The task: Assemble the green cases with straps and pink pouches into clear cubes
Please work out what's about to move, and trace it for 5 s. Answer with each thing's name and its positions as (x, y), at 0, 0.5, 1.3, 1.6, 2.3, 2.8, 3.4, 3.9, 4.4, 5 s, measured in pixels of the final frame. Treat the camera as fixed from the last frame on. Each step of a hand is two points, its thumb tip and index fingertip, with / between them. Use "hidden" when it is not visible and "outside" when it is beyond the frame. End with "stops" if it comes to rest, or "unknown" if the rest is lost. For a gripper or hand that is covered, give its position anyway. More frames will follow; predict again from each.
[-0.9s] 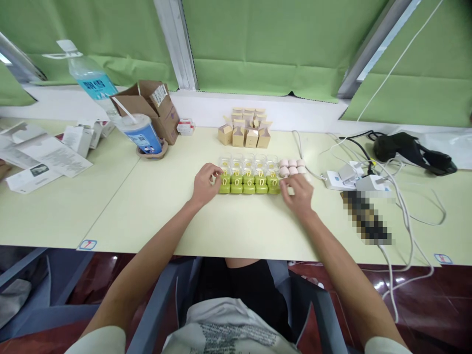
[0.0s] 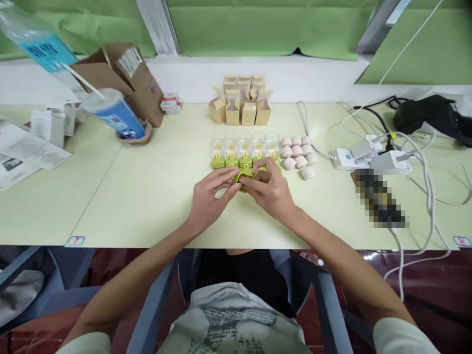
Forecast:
green case: (243, 179) (240, 181) (210, 177) (214, 180) stops
green case: (218, 162) (218, 162) (218, 162) (218, 162) (218, 164) (228, 164) (242, 173) (238, 178) (235, 174) (208, 161)
yellow loop strap: hidden hidden (296, 179) (294, 182) (289, 188) stops
yellow loop strap: (218, 156) (218, 156) (218, 156) (218, 156) (218, 159) hidden hidden hidden (245, 177) (305, 178)
left hand: (241, 184)/(242, 170) (247, 193)/(252, 178) (219, 190)/(218, 166) (219, 189)/(223, 173) (213, 171)/(219, 166) (224, 164)/(224, 153) (248, 190)/(250, 167) (244, 192)/(245, 170) (241, 185)/(238, 167) (213, 169)/(210, 158)
right hand: (244, 180)/(239, 182) (245, 183)/(249, 178) (299, 180)/(295, 181) (290, 186)/(288, 188) (235, 186)/(219, 183) (247, 174)/(236, 174) (249, 176)/(243, 177) (247, 178)/(239, 177) (249, 177)/(246, 176) (308, 177)/(305, 174)

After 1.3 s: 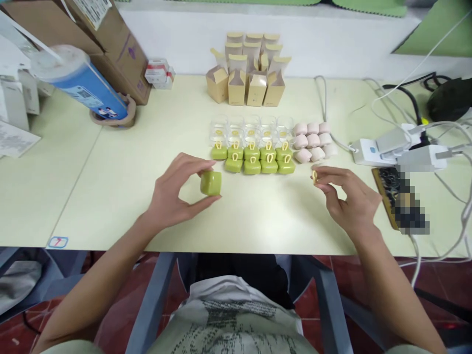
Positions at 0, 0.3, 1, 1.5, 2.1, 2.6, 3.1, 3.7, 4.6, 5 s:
green case: (218, 152) (218, 152) (219, 154) (233, 158) (250, 170) (244, 175) (240, 170) (206, 151) (214, 157) (210, 154)
yellow loop strap: (314, 177) (310, 180) (301, 185) stops
yellow loop strap: (218, 146) (218, 146) (218, 147) hidden hidden hidden (252, 174) (322, 176) (310, 184) (310, 184)
left hand: (221, 190)/(220, 161) (220, 184)/(225, 165) (212, 162)/(219, 157) (227, 158)/(228, 143) (256, 191)/(261, 164) (252, 194)/(253, 166) (247, 184)/(245, 161) (212, 160)/(209, 146) (214, 163)/(212, 154) (210, 160)/(211, 150)
right hand: (318, 179)/(313, 180) (303, 184)/(301, 186) (239, 181)/(219, 179) (256, 171)/(243, 172) (257, 173)/(250, 174) (254, 174)/(246, 174) (257, 174)/(254, 173) (327, 175)/(324, 170) (247, 192)/(231, 188) (223, 180)/(215, 182)

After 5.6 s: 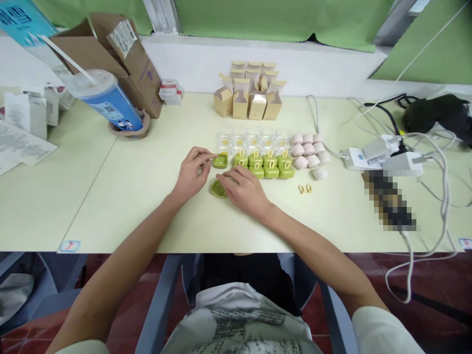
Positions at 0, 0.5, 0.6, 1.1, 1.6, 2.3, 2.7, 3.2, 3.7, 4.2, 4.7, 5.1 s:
green case: (218, 189) (219, 171) (220, 174) (222, 174) stops
green case: (241, 170) (241, 170) (241, 170) (241, 170) (241, 170) (241, 170) (241, 170) (241, 170) (237, 187) (240, 207) (255, 175) (261, 184)
green case: (240, 160) (240, 160) (240, 160) (240, 160) (240, 160) (240, 160) (240, 160) (240, 160) (239, 169) (238, 178) (251, 169) (261, 161)
yellow loop strap: (241, 163) (241, 163) (241, 163) (241, 163) (241, 163) (241, 163) (241, 163) (239, 172) (236, 181) hidden hidden hidden
yellow loop strap: (241, 153) (241, 153) (241, 153) (241, 153) (241, 153) (241, 153) (241, 153) (241, 153) (240, 163) (238, 174) (251, 163) (261, 154)
left hand: (211, 162)/(219, 160) (216, 163)/(219, 160) (218, 166)/(221, 162) (220, 168)/(222, 165) (227, 164)/(228, 165) (226, 151)/(226, 146) (225, 138)/(230, 127) (227, 139)/(231, 129) (227, 130)/(231, 124) (235, 158)/(238, 160) (257, 189)/(265, 166) (262, 196)/(271, 172)
right hand: (226, 181)/(218, 178) (225, 181)/(218, 179) (226, 179)/(218, 177) (267, 166)/(261, 173) (259, 176)/(250, 178) (258, 176)/(246, 174) (256, 177)/(245, 175) (250, 180)/(240, 163) (249, 188)/(233, 172) (241, 202)/(236, 201) (259, 181)/(258, 178) (263, 178)/(258, 183)

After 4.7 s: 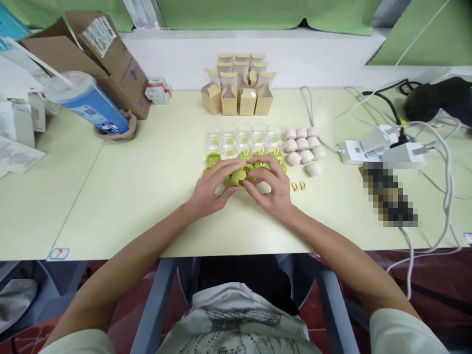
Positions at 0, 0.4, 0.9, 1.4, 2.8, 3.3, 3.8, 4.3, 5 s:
green case: (237, 177) (245, 186) (244, 186) (235, 178) (246, 203) stops
green case: (236, 169) (246, 161) (246, 161) hidden (230, 175) (246, 173) (250, 190) (250, 191) (238, 180)
yellow loop strap: hidden hidden hidden (308, 172) hidden hidden hidden hidden (307, 188)
yellow loop strap: (236, 164) (247, 154) (247, 154) hidden hidden (245, 168) hidden hidden (331, 176)
left hand: (243, 190)/(248, 166) (249, 197)/(254, 173) (249, 199)/(252, 173) (236, 186)/(241, 165) (233, 180)/(236, 170) (232, 172)/(238, 160) (247, 191)/(256, 170) (254, 202)/(255, 176) (236, 187)/(247, 170)
right hand: (245, 182)/(243, 179) (249, 178)/(244, 184) (248, 182)/(243, 182) (311, 177)/(309, 178) (264, 176)/(272, 175) (252, 183)/(251, 188) (250, 182)/(246, 186) (254, 187)/(254, 177) (308, 195)/(308, 183)

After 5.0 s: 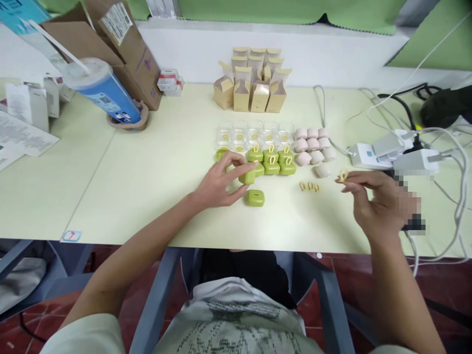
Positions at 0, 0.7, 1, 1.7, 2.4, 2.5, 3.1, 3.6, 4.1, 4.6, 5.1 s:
green case: (255, 198) (255, 198) (255, 198) (254, 206) (254, 206) (251, 206) (250, 205) (247, 203) (235, 178) (236, 170) (237, 169)
green case: (248, 174) (236, 159) (235, 160) (239, 170) (243, 173) (241, 178) (238, 179) (240, 180) (233, 165) (233, 157) (235, 156)
yellow loop strap: (343, 176) (327, 189) (321, 187) stops
left hand: (245, 181)/(259, 164) (239, 167)/(237, 151) (236, 167)/(241, 148) (240, 178)/(246, 160) (242, 180)/(241, 184) (238, 182)/(239, 187) (214, 163)/(225, 154) (218, 164)/(229, 154) (217, 164)/(227, 153) (221, 164)/(229, 149) (223, 161)/(227, 146)
right hand: (317, 194)/(318, 182) (335, 193)/(329, 193) (329, 192)/(326, 191) (257, 205)/(248, 198) (252, 216)/(250, 212) (253, 216)/(247, 209) (257, 196)/(236, 189) (249, 193)/(249, 195) (244, 168)/(233, 160) (241, 158)/(230, 148) (241, 155)/(230, 148)

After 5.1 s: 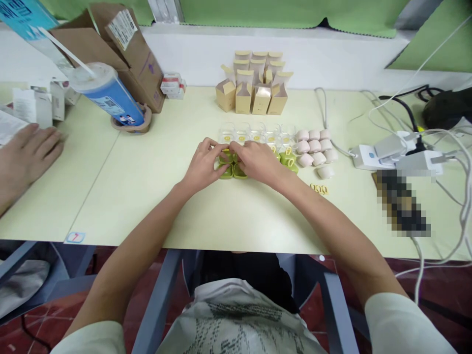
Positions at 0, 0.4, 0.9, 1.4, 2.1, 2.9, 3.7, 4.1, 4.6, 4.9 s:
green case with strap: (258, 171) (258, 171) (258, 182) (257, 195) stops
green case: (257, 158) (257, 158) (258, 168) (259, 179) (274, 90) (267, 101) (266, 103) (267, 97) (271, 110) (270, 114)
yellow loop strap: hidden hidden hidden hidden (287, 93) (279, 109) hidden hidden (340, 194) (335, 193)
left hand: (226, 163)/(230, 149) (227, 160)/(230, 146) (228, 157)/(229, 150) (224, 152)/(225, 149) (287, 121)/(276, 83) (280, 131)/(268, 96) (284, 125)/(275, 106) (290, 127)/(279, 97) (287, 146)/(274, 111) (281, 147)/(274, 111)
right hand: (244, 158)/(233, 150) (260, 151)/(255, 141) (261, 170)/(254, 163) (267, 171)/(259, 177) (280, 103)/(290, 93) (274, 101)/(280, 104) (262, 92)/(242, 113) (279, 138)/(281, 134) (341, 193)/(340, 193) (336, 191)/(336, 191)

